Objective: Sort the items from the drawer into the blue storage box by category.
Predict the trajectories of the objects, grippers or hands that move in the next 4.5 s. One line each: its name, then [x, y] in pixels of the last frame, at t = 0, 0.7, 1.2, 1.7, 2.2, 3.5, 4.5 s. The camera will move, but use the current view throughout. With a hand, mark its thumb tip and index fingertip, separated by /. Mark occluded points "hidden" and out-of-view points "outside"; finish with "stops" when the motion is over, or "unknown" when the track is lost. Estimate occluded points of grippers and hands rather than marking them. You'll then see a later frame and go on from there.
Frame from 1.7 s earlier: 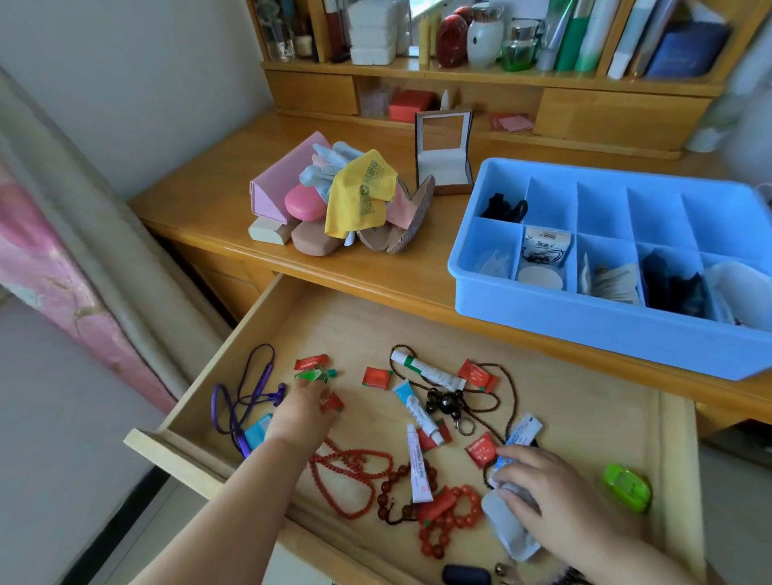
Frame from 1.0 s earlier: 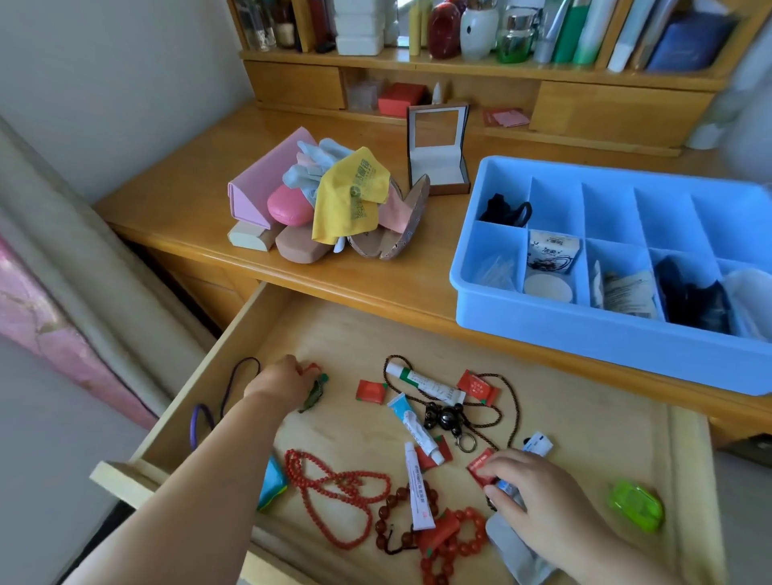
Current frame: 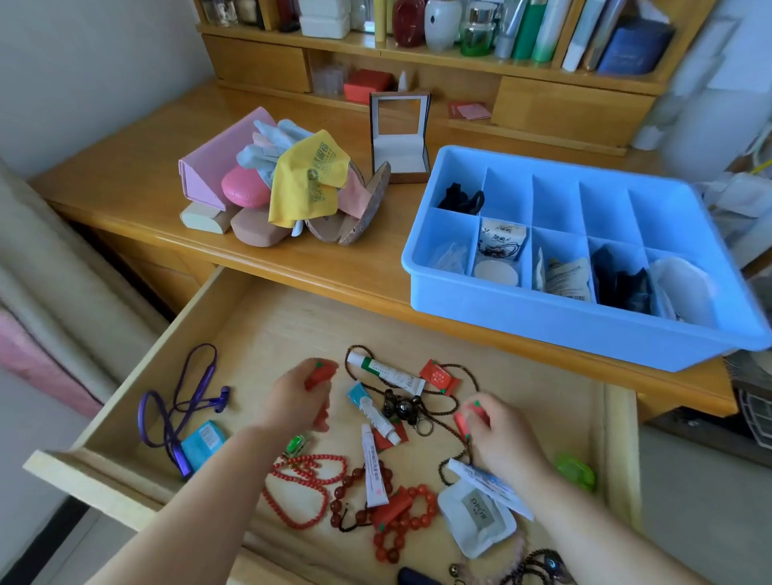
red sachet: [439, 376] [474, 386] hidden hidden hidden hidden hidden
red sachet: [391, 508] [391, 508] [391, 508] [391, 508] [412, 463] [460, 439] hidden
white and violet-blue tube: [373, 467] [373, 467] [373, 467] [379, 496] hidden hidden [403, 476]
white printed pouch: [475, 517] [475, 517] [469, 515] [501, 425] [511, 432] stops
orange-red bead bracelet: [405, 522] [405, 522] [405, 522] [405, 522] [420, 455] [452, 499] [452, 499]
dark cord necklace with black pendant: [540, 568] [540, 568] [540, 568] [540, 568] outside outside outside
left hand: [319, 381]/[332, 372] [386, 442]/[390, 442] [391, 429]/[390, 425] [386, 474]/[388, 475] [424, 437]/[418, 448] [437, 418]/[453, 421] [467, 236]/[476, 260]
right hand: [467, 406]/[460, 414] [470, 393]/[471, 397] [492, 545]/[464, 485] [522, 427]/[527, 448] [539, 577]/[506, 547] [517, 421]/[490, 437] [558, 289]/[563, 293]

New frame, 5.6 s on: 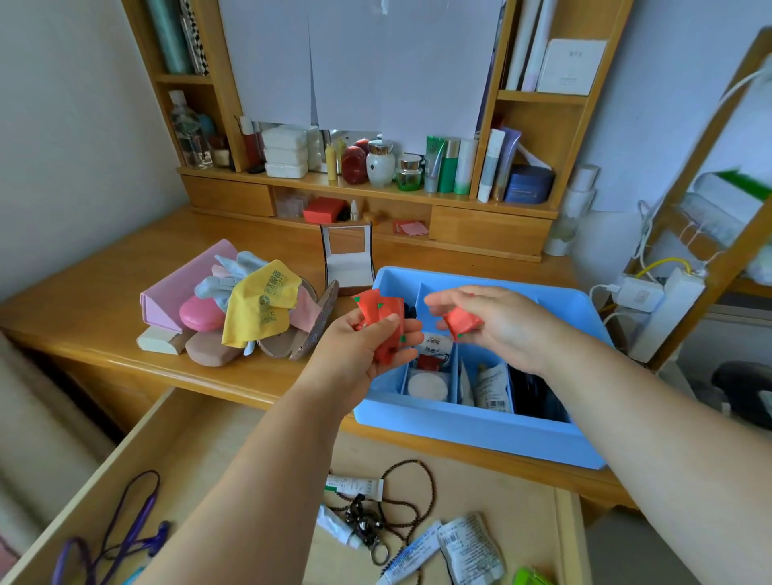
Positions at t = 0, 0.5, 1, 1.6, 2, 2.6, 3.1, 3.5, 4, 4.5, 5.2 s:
left hand: [396, 315]/[402, 310] [386, 310]/[394, 303] [405, 316]/[409, 313] [382, 300]/[403, 325] [366, 364]/[370, 406] [429, 425]/[412, 467] [370, 470]/[381, 461] [363, 434]/[376, 483] [387, 424]/[397, 429] [374, 426]/[372, 388] [396, 427]/[423, 435]
right hand: [448, 298]/[425, 305] [445, 344]/[436, 339] [428, 292]/[422, 301] [437, 307]/[441, 310] [447, 344]/[437, 359] [422, 406]/[427, 403] [438, 338]/[434, 347] [415, 345]/[421, 358] [431, 345]/[430, 351] [432, 348]/[425, 357] [382, 472]/[404, 468]

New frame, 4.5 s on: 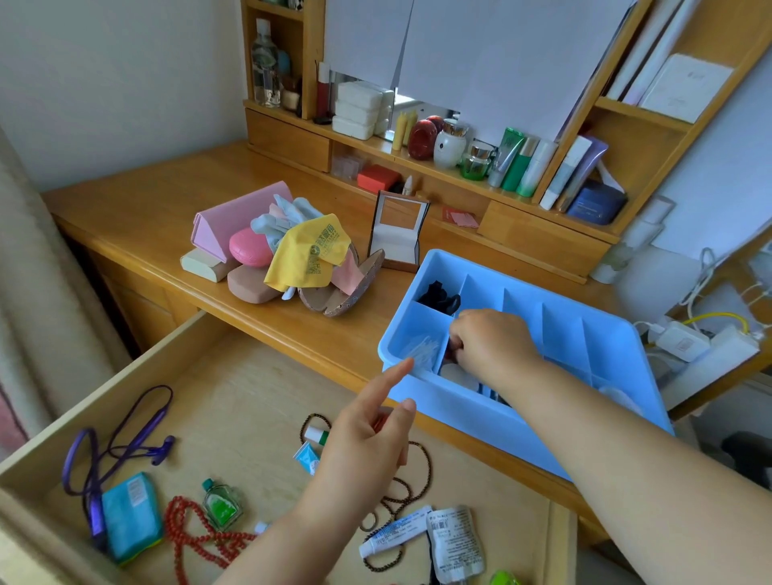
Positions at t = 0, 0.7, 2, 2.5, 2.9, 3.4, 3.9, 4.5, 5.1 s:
teal tissue pack: [131, 516] [131, 516] [131, 516] [131, 516] [131, 516] [131, 516] [131, 516] [131, 516] [245, 530]
white printed pouch: [455, 543] [455, 543] [455, 543] [455, 543] [455, 543] [455, 543] [455, 543] [491, 522] [459, 543]
small green glass bottle: [221, 504] [221, 504] [221, 504] [221, 504] [221, 504] [221, 504] [239, 505] [257, 507] [319, 519]
lime green plastic case: [504, 579] [504, 579] [504, 579] [504, 579] [504, 579] [504, 579] [504, 579] outside outside
purple earphones: [113, 457] [113, 457] [113, 457] [113, 457] [113, 457] [113, 457] [113, 457] [113, 457] [166, 468]
left hand: [408, 398]/[416, 361] [440, 404]/[461, 419] [429, 375]/[448, 363] [413, 407]/[424, 360] [416, 414]/[426, 363] [415, 429]/[422, 366] [239, 479]/[262, 457] [255, 504]/[267, 466] [229, 490]/[245, 445]
right hand: [470, 339]/[459, 346] [415, 444]/[441, 445] [474, 360]/[477, 368] [472, 335]/[462, 345] [466, 340]/[448, 347] [488, 338]/[460, 340] [426, 467]/[420, 476] [449, 582]/[448, 549] outside

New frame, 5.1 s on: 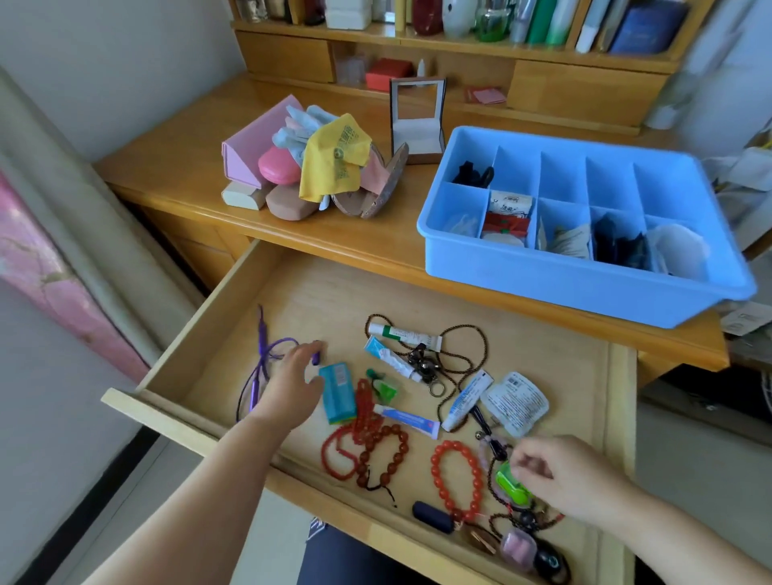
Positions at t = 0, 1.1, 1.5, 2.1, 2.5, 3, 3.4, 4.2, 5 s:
blue storage box: [579, 223] [579, 223] [579, 223] [579, 223] [579, 223] [563, 225] [615, 245] [601, 222] [625, 221]
teal tissue pack: [338, 392] [509, 402] [533, 315] [499, 234] [506, 231] [654, 187] stops
lime green plastic case: [513, 485] [512, 444] stops
purple earphones: [265, 364] [281, 356] stops
left hand: [318, 377]/[322, 343] [488, 419]/[484, 409] [488, 325]/[491, 309] [448, 244]/[445, 221] [447, 243]/[446, 215] [431, 212]/[428, 209] [576, 312]/[569, 318] [498, 203]/[511, 209] [537, 245]/[539, 257]
right hand: [510, 476]/[515, 484] [495, 405]/[493, 392] [570, 307]/[538, 310] [510, 227]/[490, 227] [491, 256]/[489, 223] [591, 305]/[581, 295] [652, 282]/[662, 280] [768, 182]/[748, 176] [747, 288]/[750, 239]

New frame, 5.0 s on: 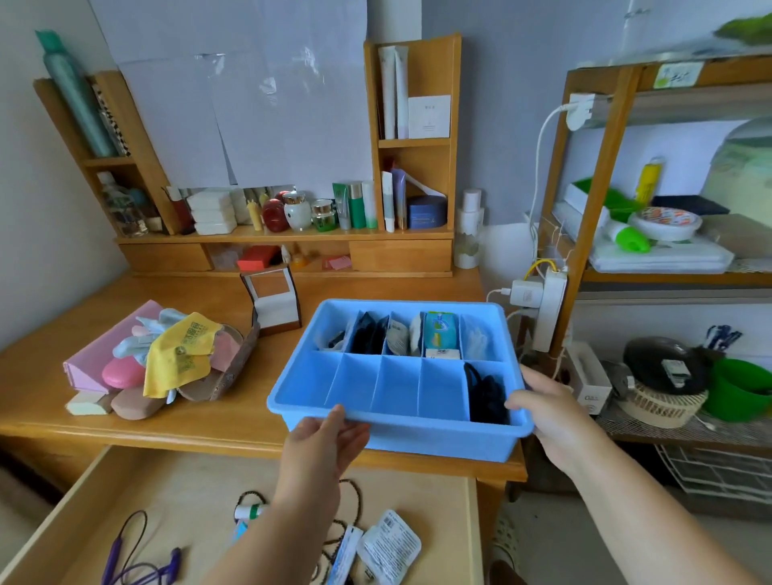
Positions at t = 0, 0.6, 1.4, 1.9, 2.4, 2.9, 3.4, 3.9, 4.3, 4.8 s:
black hair clip: hidden hidden outside outside outside outside [476, 370] hidden hidden hidden
left hand: [343, 408]/[345, 418] [291, 523]/[299, 521] outside outside outside outside outside outside/[291, 584] outside/[321, 575] [319, 579]/[327, 569]
right hand: [507, 407]/[489, 372] [489, 429]/[508, 391] outside/[409, 577] outside outside [332, 584]/outside [484, 359]/[481, 352] [410, 459]/[414, 450] outside [353, 549]/[361, 547]

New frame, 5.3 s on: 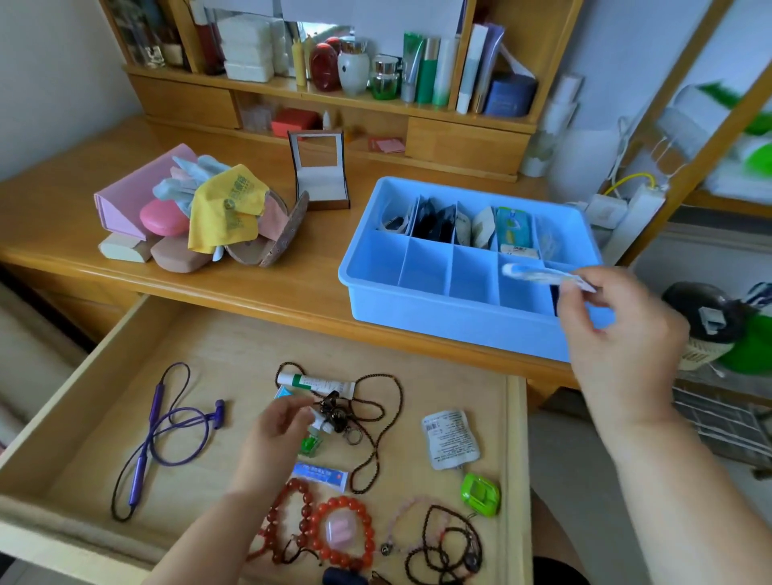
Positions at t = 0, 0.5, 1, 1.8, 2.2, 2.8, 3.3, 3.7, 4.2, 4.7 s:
white tube with green band: [316, 385] [316, 385] [316, 385] [316, 385] [316, 385] [316, 385] [321, 385] [308, 368] [471, 378] hidden
light blue and white tube: [316, 417] [310, 418] [310, 387] [524, 294] [515, 296] [515, 296] [515, 296] [515, 296] [515, 296] hidden
white and violet-blue tube: [321, 475] [321, 475] [321, 475] [321, 475] [328, 486] [380, 457] [533, 284] [523, 295] [523, 295] hidden
left hand: [309, 412]/[316, 402] [284, 409]/[314, 382] [314, 398]/[328, 402] [292, 458]/[324, 435] [328, 453]/[332, 433] [388, 463]/[392, 446] [290, 390]/[299, 368] [284, 387]/[290, 383] [349, 432]/[354, 405] [277, 426]/[286, 404]
right hand: [574, 281]/[571, 282] [504, 337]/[508, 304] [385, 433]/[376, 432] [537, 293]/[531, 283] [448, 400]/[440, 380] [399, 450]/[384, 447] [560, 289]/[551, 279] [506, 325]/[514, 297] [469, 366]/[459, 365] [500, 292]/[511, 279]

